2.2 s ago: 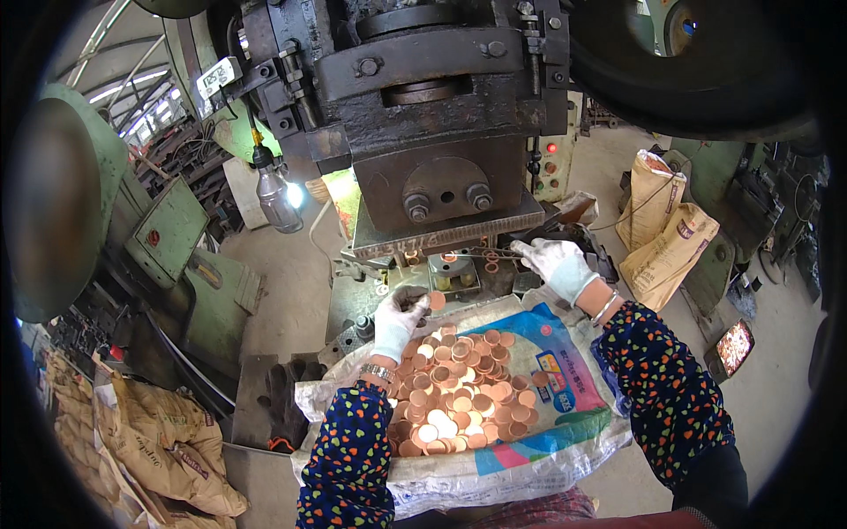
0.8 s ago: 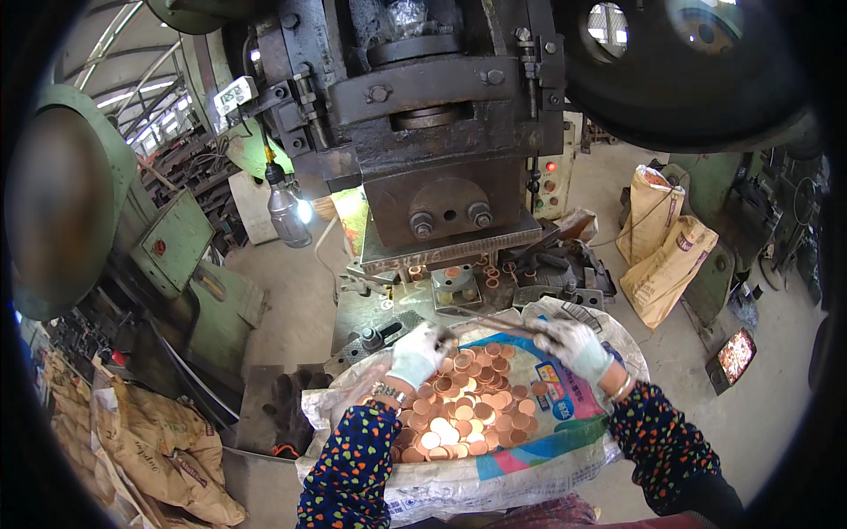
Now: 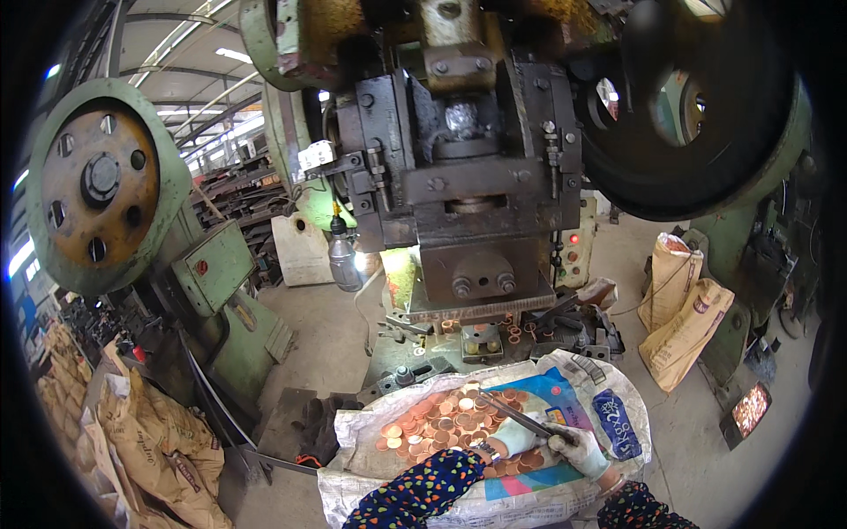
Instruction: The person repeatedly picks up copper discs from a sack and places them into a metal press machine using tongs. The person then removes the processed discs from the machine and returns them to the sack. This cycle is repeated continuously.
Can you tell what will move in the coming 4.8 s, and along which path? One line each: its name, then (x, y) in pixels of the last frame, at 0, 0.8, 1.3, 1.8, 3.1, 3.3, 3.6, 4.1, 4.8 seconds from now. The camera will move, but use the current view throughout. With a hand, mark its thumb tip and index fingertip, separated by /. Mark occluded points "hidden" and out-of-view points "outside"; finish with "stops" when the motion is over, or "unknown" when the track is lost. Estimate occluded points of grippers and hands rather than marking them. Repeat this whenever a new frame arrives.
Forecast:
metal tongs: (519, 417) (527, 394) (517, 327) (526, 329) (517, 428) (520, 427) (516, 419) (531, 402) (516, 325)
copper disc: hidden hidden (462, 362) (474, 330) stops
left hand: (542, 434)/(544, 428) (477, 441)/(471, 431) (455, 363)/(454, 359) (473, 327)/(458, 334) (483, 442)/(481, 430) (481, 433)/(479, 425) (477, 428)/(476, 418) (472, 419)/(470, 411) (455, 349)/(452, 347)
right hand: (552, 443)/(548, 430) (567, 409)/(561, 396) (546, 334)/(542, 323) (555, 340)/(551, 328) (552, 444)/(547, 435) (552, 442)/(548, 434) (554, 439)/(549, 430) (564, 420)/(560, 408) (544, 329)/(541, 319)

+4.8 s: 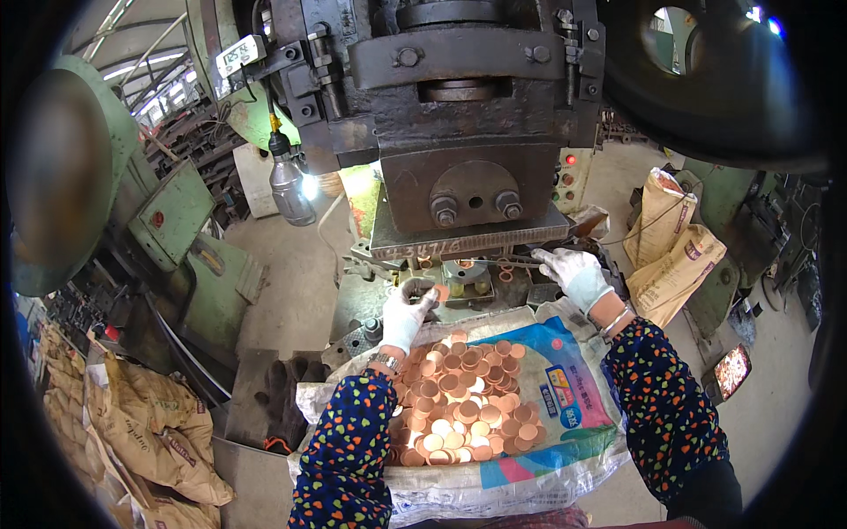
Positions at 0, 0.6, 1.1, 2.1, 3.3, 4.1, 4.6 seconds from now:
metal tongs: (510, 261) (516, 274) (509, 283) (517, 382) (525, 296) (517, 275) (516, 274)
copper disc: (441, 294) (461, 265) (465, 262) (465, 262) (465, 262) hidden hidden
left hand: (435, 291)/(432, 288) (464, 262)/(449, 263) (456, 293)/(448, 287) (468, 386)/(462, 370) (450, 352)/(448, 341) (453, 264)/(434, 272) (461, 263)/(444, 264)
right hand: (544, 269)/(539, 255) (558, 293)/(553, 276) (548, 302)/(544, 288) (559, 405)/(552, 392) (572, 313)/(565, 298) (558, 292)/(553, 274) (555, 291)/(550, 275)

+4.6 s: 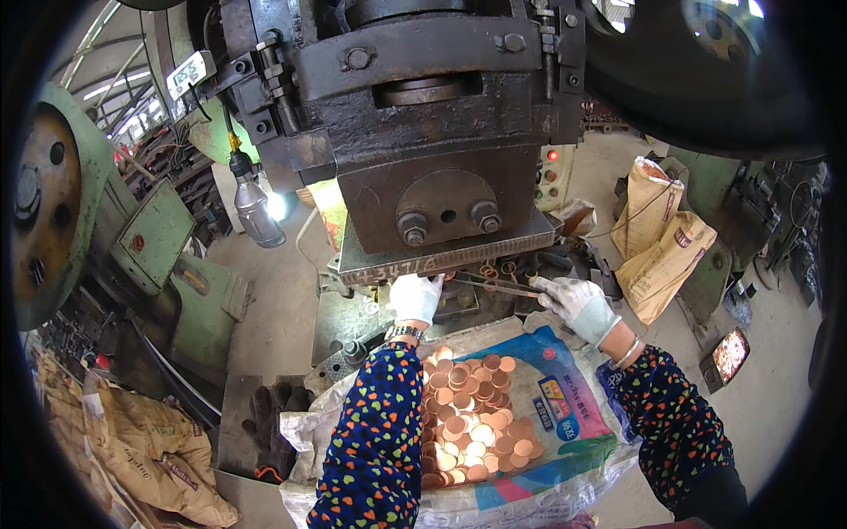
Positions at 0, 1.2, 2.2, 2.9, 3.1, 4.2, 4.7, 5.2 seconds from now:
metal tongs: (500, 284) (499, 288) (496, 365) (466, 408) (472, 401) (489, 299) (493, 302) (477, 311)
copper disc: (447, 275) (447, 275) (447, 275) hidden hidden (433, 289) hidden hidden
copper disc: hidden hidden hidden hidden hidden (396, 374) (415, 294) hidden
left hand: (442, 273)/(425, 276) (460, 420)/(459, 397) (453, 421)/(458, 397) (426, 402)/(424, 392) (432, 395)/(429, 387) (388, 366)/(385, 357) (411, 292)/(394, 295) (416, 301)/(405, 295)
right hand: (543, 300)/(537, 283) (542, 303)/(535, 286) (532, 385)/(522, 367) (515, 427)/(506, 409) (513, 418)/(499, 402) (534, 315)/(528, 295) (540, 322)/(534, 299) (525, 332)/(522, 312)

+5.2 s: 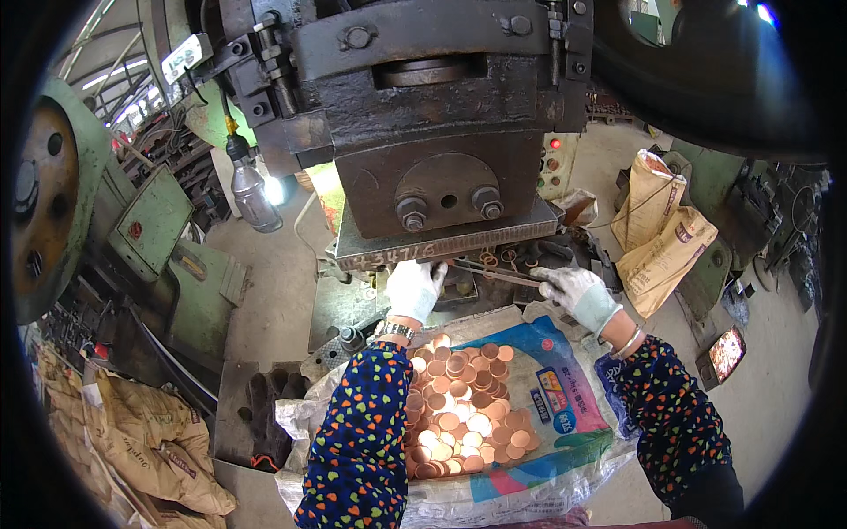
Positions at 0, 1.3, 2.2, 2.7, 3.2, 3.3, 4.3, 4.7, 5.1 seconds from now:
metal tongs: (500, 272) (500, 390) (528, 350) (498, 265) (511, 268) (509, 269) (505, 388) (487, 384) (486, 378)
copper disc: hidden hidden hidden (425, 317) (441, 267) (441, 267) hidden hidden hidden
left hand: (444, 268)/(432, 263) (452, 397)/(446, 378) (440, 389)/(432, 377) (419, 316)/(416, 311) (435, 265)/(419, 265) (437, 265)/(420, 267) (424, 396)/(427, 374) (427, 361)/(418, 346) (424, 357)/(417, 330)
right hand: (542, 288)/(538, 273) (549, 416)/(542, 398) (576, 379)/(568, 354) (536, 277)/(531, 260) (552, 282)/(545, 264) (551, 284)/(544, 266) (534, 405)/(524, 385) (526, 405)/(519, 391) (527, 400)/(521, 389)

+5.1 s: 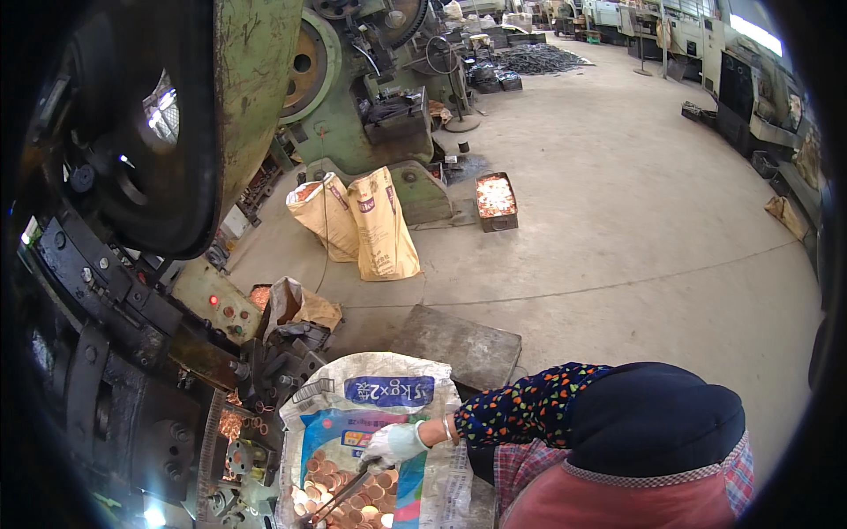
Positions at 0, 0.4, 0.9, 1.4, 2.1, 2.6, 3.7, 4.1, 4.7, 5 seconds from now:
metal tongs: (341, 496) (346, 493) (341, 464) (240, 451) (242, 446) (254, 460) (361, 487) (358, 490) (265, 452) (237, 450)
copper disc: hidden hidden hidden (264, 521) (227, 468) stops
left hand: (315, 522)/(289, 517) (319, 522)/(298, 513) outside (261, 523)/(256, 521) (224, 468)/(228, 480) (244, 489)/(235, 486) outside outside outside outside/(273, 528)
right hand: (377, 472)/(368, 469) (378, 471)/(368, 467) (366, 451)/(353, 447) (259, 434)/(248, 427) (268, 425)/(254, 418) (276, 440)/(266, 433) (389, 467)/(380, 455) (390, 469)/(379, 460) (295, 425)/(282, 417) (255, 428)/(243, 421)

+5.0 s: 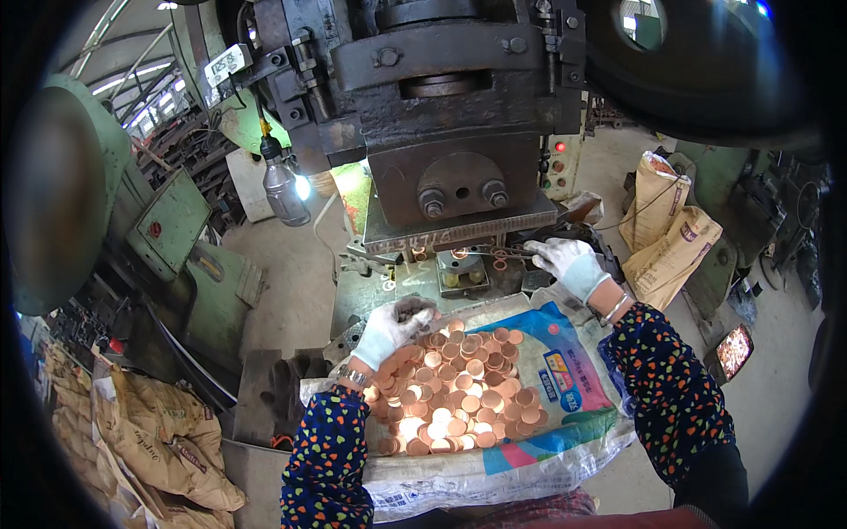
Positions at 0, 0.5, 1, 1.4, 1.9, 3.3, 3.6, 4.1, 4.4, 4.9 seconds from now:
metal tongs: (500, 251) (516, 261) (505, 266) (528, 340) (505, 391) (528, 331) (511, 259) (513, 259) (512, 268) (495, 284)
copper disc: (434, 317) (455, 256) (458, 256) (462, 256) (462, 256) (462, 256) (461, 256) hidden hidden hidden
copper disc: hidden hidden hidden hidden hidden hidden (439, 350) (445, 266) (460, 261) (459, 258)
left hand: (428, 311)/(433, 309) (454, 254)/(436, 259) (457, 262)/(448, 260) (447, 430)/(463, 405) (464, 431)/(473, 415) (431, 394)/(435, 386) (423, 355)/(422, 349) (439, 266)/(429, 263) (454, 261)/(435, 261) (446, 282)/(442, 278)
right hand: (537, 259)/(532, 246) (559, 277)/(553, 260) (544, 279)/(538, 268) (553, 355)/(545, 342) (549, 403)/(542, 388) (562, 343)/(553, 329) (547, 275)/(542, 260) (550, 274)/(544, 259) (557, 285)/(548, 272) (536, 298)/(533, 285)

